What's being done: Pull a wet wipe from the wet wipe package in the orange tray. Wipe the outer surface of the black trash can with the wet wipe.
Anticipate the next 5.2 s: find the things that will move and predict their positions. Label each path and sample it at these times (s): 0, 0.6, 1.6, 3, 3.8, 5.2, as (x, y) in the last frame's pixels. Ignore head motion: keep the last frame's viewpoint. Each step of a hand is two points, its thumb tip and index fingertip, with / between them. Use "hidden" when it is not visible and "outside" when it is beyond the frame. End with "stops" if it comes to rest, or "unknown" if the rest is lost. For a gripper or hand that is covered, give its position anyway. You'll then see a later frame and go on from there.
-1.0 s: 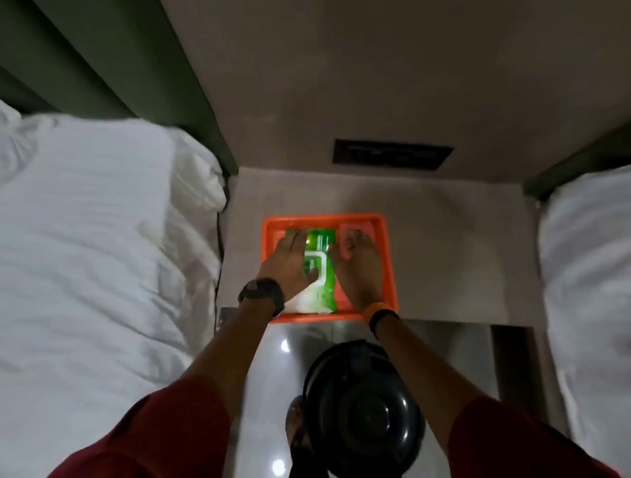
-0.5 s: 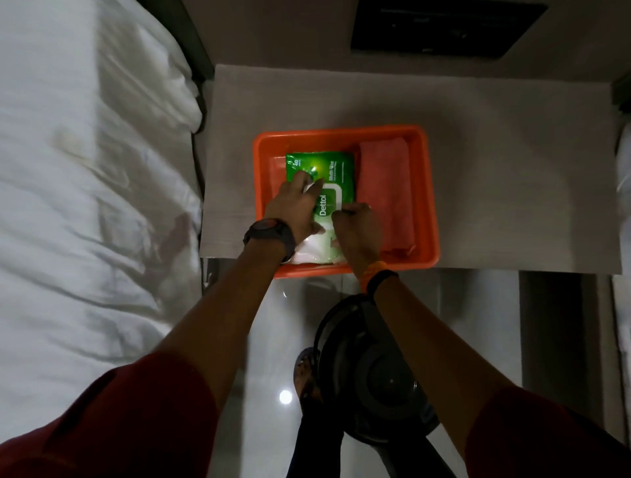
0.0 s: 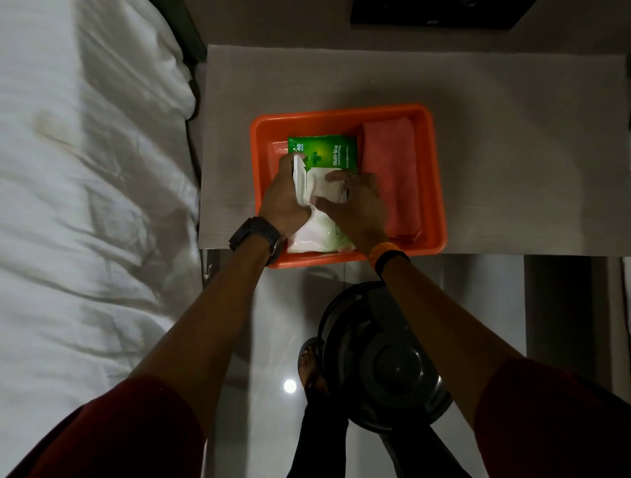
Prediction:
white wet wipe: (325, 183) (391, 199) (514, 361) (423, 347) (436, 340) (468, 362)
black pedal trash can: (385, 358) (385, 358) (393, 366) (392, 351) (408, 388) (409, 397)
left hand: (311, 207)/(298, 158) (319, 221)/(335, 193) (465, 348)/(471, 321) (392, 411)/(396, 408) (430, 418)/(421, 396) (479, 409)/(465, 403)
right hand: (316, 202)/(329, 182) (409, 201)/(414, 197) (518, 357)/(526, 361) (421, 375)/(417, 344) (432, 354)/(415, 340) (472, 372)/(465, 356)

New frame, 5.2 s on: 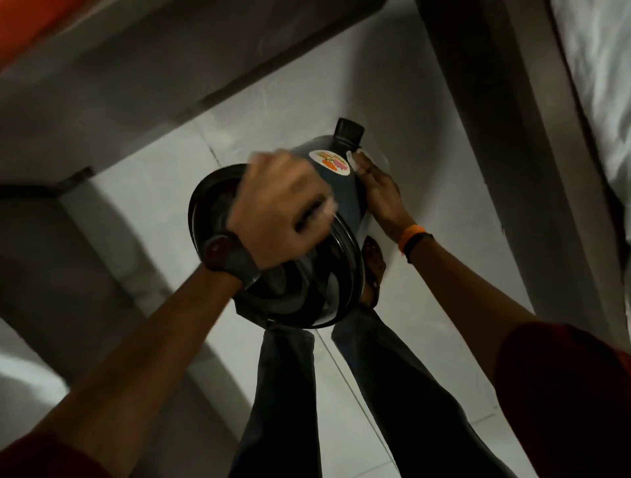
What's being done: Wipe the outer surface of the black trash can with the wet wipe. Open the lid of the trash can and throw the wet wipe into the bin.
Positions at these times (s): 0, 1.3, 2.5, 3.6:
white wet wipe: (353, 160) (324, 208) hidden hidden
black pedal trash can: (291, 237) (233, 163) (267, 174) (250, 241)
left hand: (324, 190)/(315, 196) (330, 166)/(312, 170) (332, 241)/(317, 182) (208, 199)/(191, 145)
right hand: (357, 167)/(352, 157) (325, 213)/(317, 214) (356, 205)/(360, 195) (382, 288)/(379, 282)

